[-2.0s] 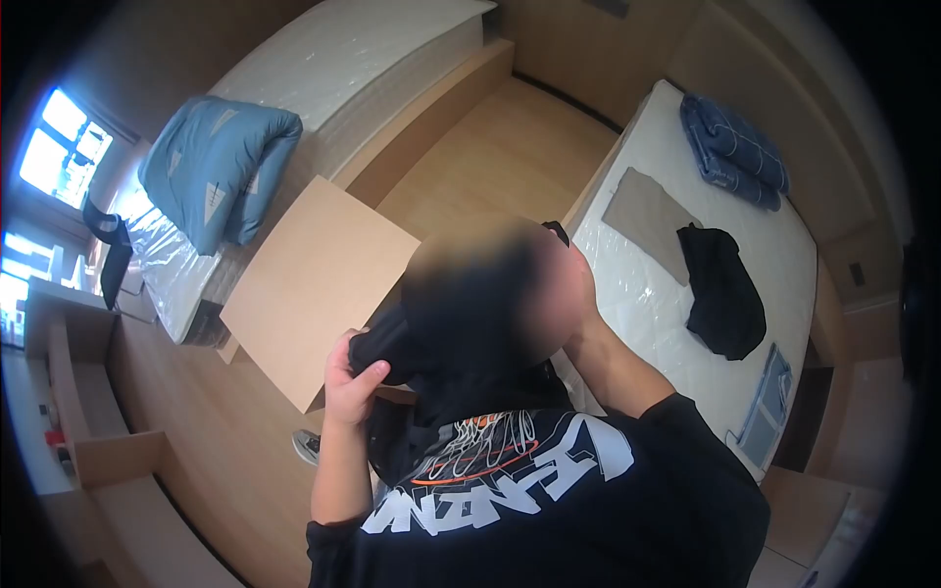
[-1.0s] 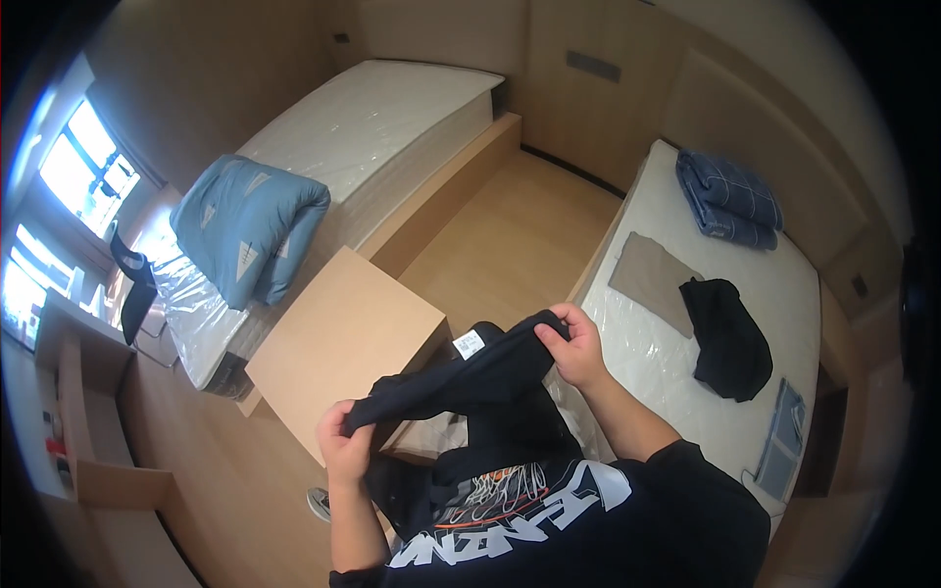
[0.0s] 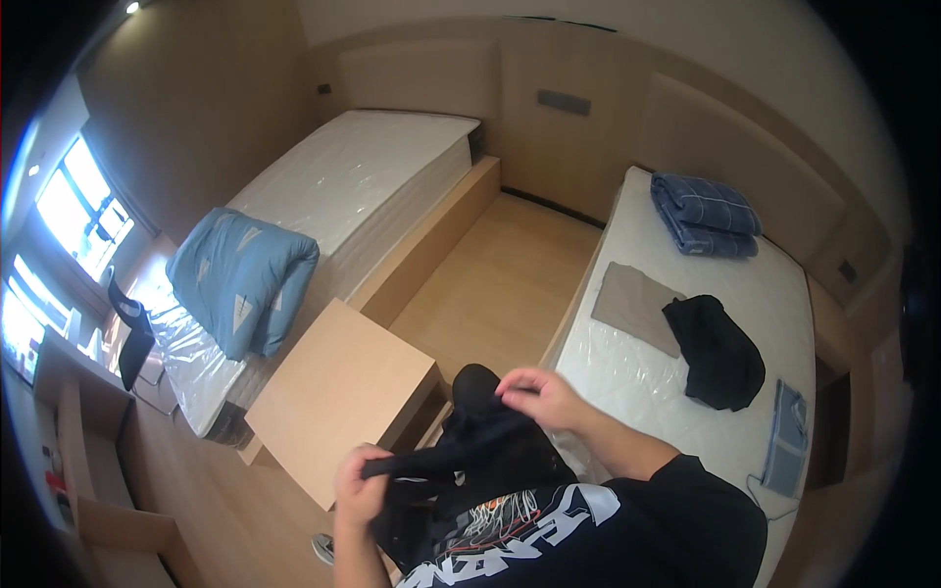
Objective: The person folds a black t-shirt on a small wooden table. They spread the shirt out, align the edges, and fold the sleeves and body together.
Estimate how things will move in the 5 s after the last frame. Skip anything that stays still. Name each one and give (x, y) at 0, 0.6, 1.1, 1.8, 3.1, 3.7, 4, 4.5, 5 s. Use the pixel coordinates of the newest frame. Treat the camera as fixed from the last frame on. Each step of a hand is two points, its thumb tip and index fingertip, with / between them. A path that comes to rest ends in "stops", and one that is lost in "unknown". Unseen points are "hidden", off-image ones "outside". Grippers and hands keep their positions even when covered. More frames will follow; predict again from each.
black t-shirt: (463, 445) (364, 424) (339, 504) (301, 483) (310, 482) (349, 543) (366, 525) (360, 485) (375, 480)
left hand: (386, 465)/(387, 459) (169, 525)/(157, 511) (250, 436)/(235, 434) (160, 475)/(144, 481) (209, 561)/(185, 553) (194, 575)/(183, 567) (207, 555)/(204, 551) (261, 577)/(241, 568) (296, 583)/outside
right hand: (506, 401)/(498, 393) (580, 220)/(574, 205) (315, 484)/(299, 445) (399, 417)/(379, 401) (476, 283)/(478, 287) (513, 486)/(529, 490) (497, 445)/(501, 439) (475, 331)/(471, 330) (495, 318)/(485, 313)

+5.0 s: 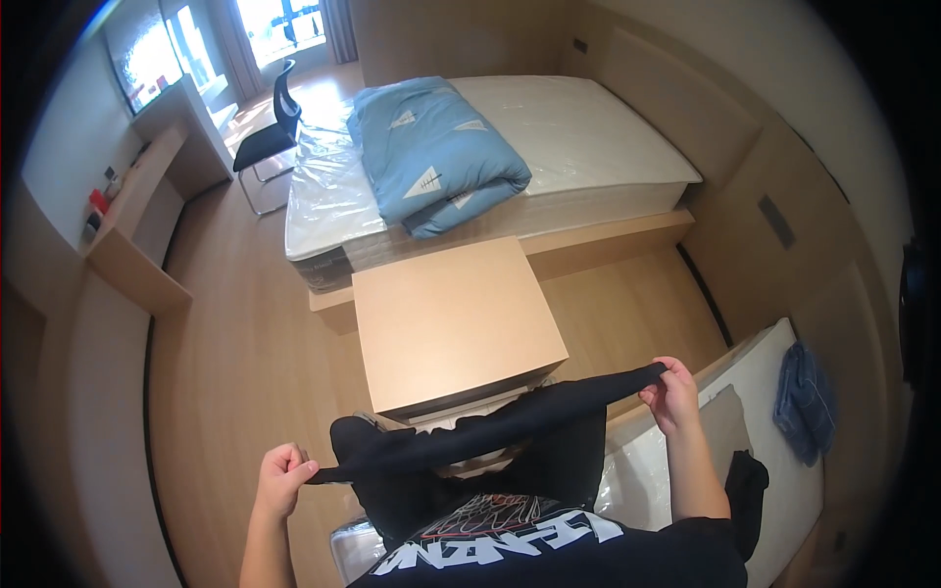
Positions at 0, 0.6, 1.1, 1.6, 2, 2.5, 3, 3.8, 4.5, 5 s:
black t-shirt: (485, 434) (429, 133) (451, 319) (454, 361) (454, 363) (453, 360) (451, 349) (459, 348) (456, 356) (494, 375)
left hand: (314, 469)/(290, 471) (92, 137)/(83, 168) (333, 429)/(327, 428) (358, 465)/(350, 461) (365, 458)/(356, 461) (394, 488)/(360, 463) (391, 486)/(369, 468) (475, 452)/(469, 439) (519, 466)/(511, 436) (378, 422)/(379, 412)
right hand: (661, 369)/(658, 360) (739, 82)/(727, 62) (613, 369)/(608, 360) (577, 422)/(570, 415) (585, 421)/(579, 411) (577, 419)/(570, 409) (576, 419)/(568, 410) (576, 424)/(563, 414) (528, 459)/(516, 448) (691, 417)/(690, 398)

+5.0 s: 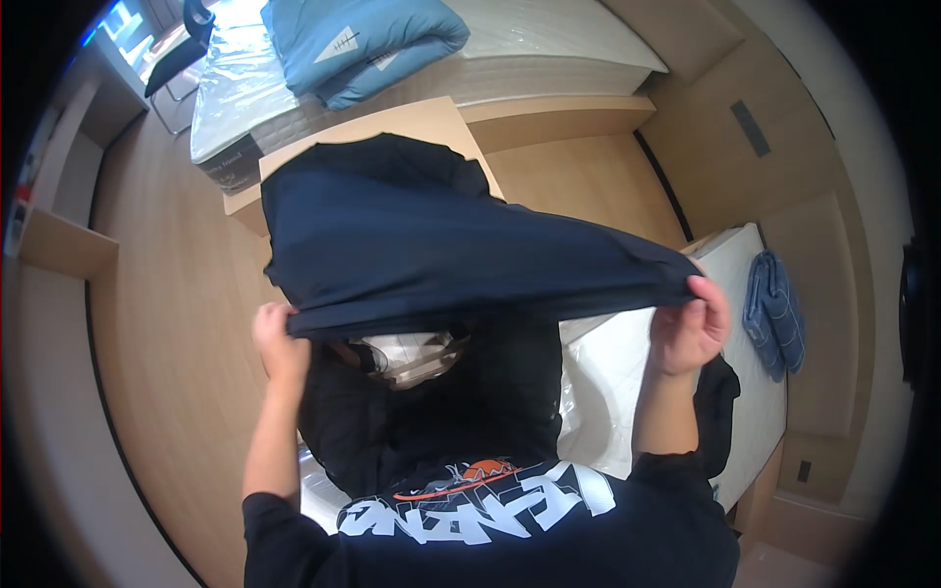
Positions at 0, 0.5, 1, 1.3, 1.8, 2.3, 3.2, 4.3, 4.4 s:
black t-shirt: (419, 243) (412, 279) (417, 275) (407, 280) (396, 287) (393, 283) (391, 301) (384, 214) (384, 219)
left hand: (293, 327)/(291, 315) (165, 389)/(159, 381) (129, 364)/(144, 341) (159, 373)/(150, 354) (166, 348)/(184, 355) (161, 381)/(175, 360) (128, 358)/(143, 350) (211, 363)/(212, 363) (225, 368)/(227, 369)
right hand: (695, 305)/(694, 278) (738, 237)/(734, 215) (714, 233)/(704, 216) (719, 232)/(712, 216) (698, 237)/(691, 221) (688, 261)/(685, 241) (675, 242)/(674, 227) (600, 255)/(595, 253) (587, 270)/(582, 268)

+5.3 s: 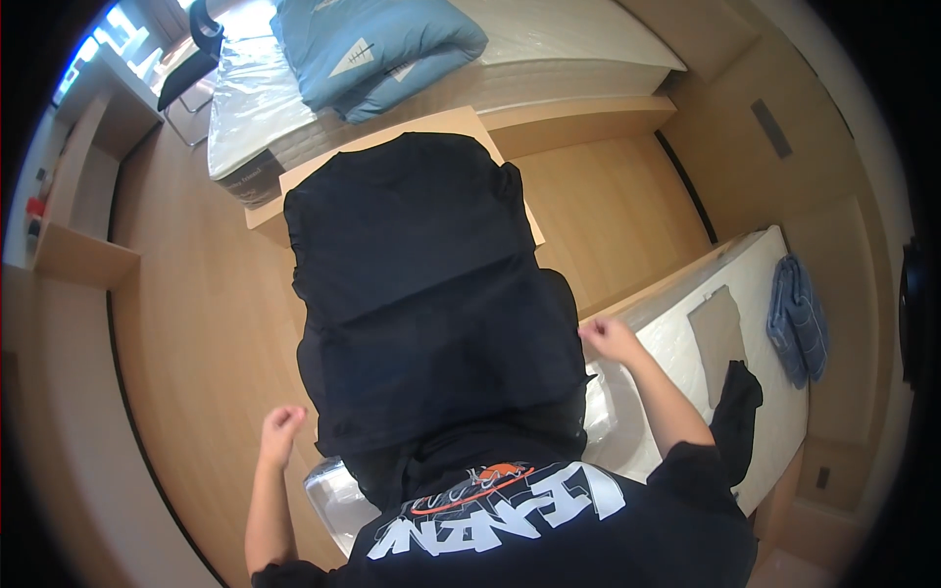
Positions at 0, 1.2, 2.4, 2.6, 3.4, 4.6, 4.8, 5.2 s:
black t-shirt: (426, 287) (430, 270) (414, 278) (414, 272) (406, 286) (413, 280) (444, 250) (460, 241)
left hand: (299, 409)/(299, 413) (293, 298)/(299, 297) (316, 441)/(316, 432) (302, 431)/(296, 416) (272, 416)/(257, 383) (209, 390)/(202, 392) (181, 386)/(172, 360) (165, 380)/(159, 365)
right hand: (580, 330)/(587, 336) (552, 193)/(549, 194) (576, 335)/(582, 331) (606, 305)/(610, 290) (664, 286)/(656, 262) (666, 272)/(669, 271) (666, 250)/(669, 245) (673, 243)/(673, 235)

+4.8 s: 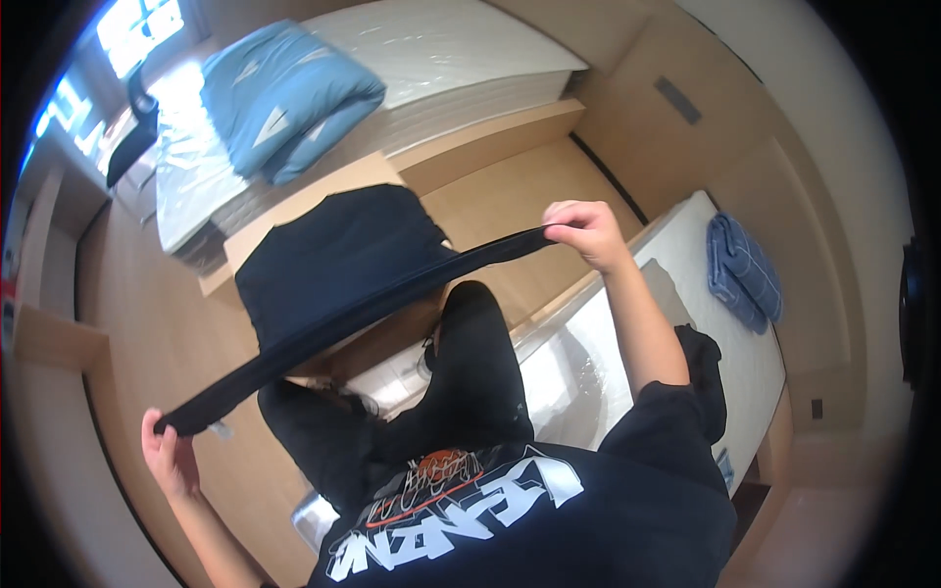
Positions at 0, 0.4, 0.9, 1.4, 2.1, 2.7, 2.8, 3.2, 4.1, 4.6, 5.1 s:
black t-shirt: (353, 279) (363, 269) (346, 273) (313, 307) (257, 337) (171, 340) (164, 390) (241, 280) (210, 128) (256, 251) (287, 407)
left hand: (167, 429)/(157, 410) (153, 427)/(147, 415) (141, 440)/(135, 433) (139, 443)/(136, 440) (41, 374)/(46, 379) unknown
right hand: (549, 236)/(550, 232) (549, 229)/(548, 222) (571, 233)/(584, 233) (590, 241)/(595, 242) (639, 104)/(626, 111) (735, 139)/(720, 147) (744, 153)/(730, 163) (665, 35)/(650, 44) outside (730, 106)/(708, 81) (520, 381)/(499, 405)

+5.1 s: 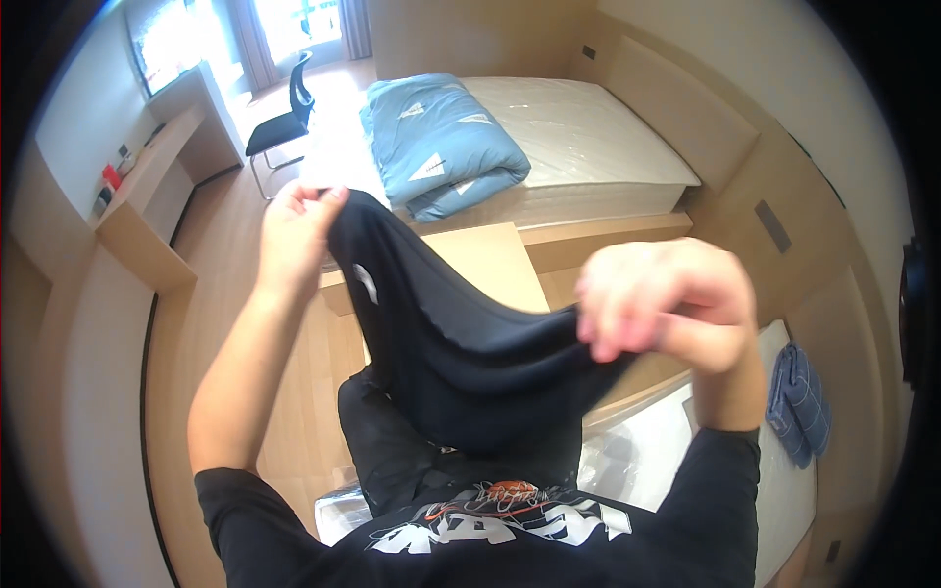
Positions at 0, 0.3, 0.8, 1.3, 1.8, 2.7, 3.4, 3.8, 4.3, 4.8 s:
black t-shirt: (463, 360) (478, 362) (475, 365) (491, 377) (478, 365) (482, 366) (446, 376) (435, 378) (459, 390) (482, 386)
left hand: (336, 194)/(330, 190) (440, 267)/(434, 262) (449, 331)/(461, 315) (473, 347)/(479, 319) (455, 335)/(467, 320) (460, 345)/(459, 319) (368, 341)/(375, 330) (305, 344)/(322, 324) (303, 379)/(321, 358) (360, 395)/(368, 383)
right hand: (641, 337)/(631, 345) (474, 300)/(466, 269) (479, 329)/(495, 311) (489, 344)/(500, 328) (477, 347)/(490, 329) (474, 336)/(477, 322) (514, 403)/(502, 370) (532, 428)/(540, 419) (544, 373)/(557, 389) (570, 354)/(567, 338)

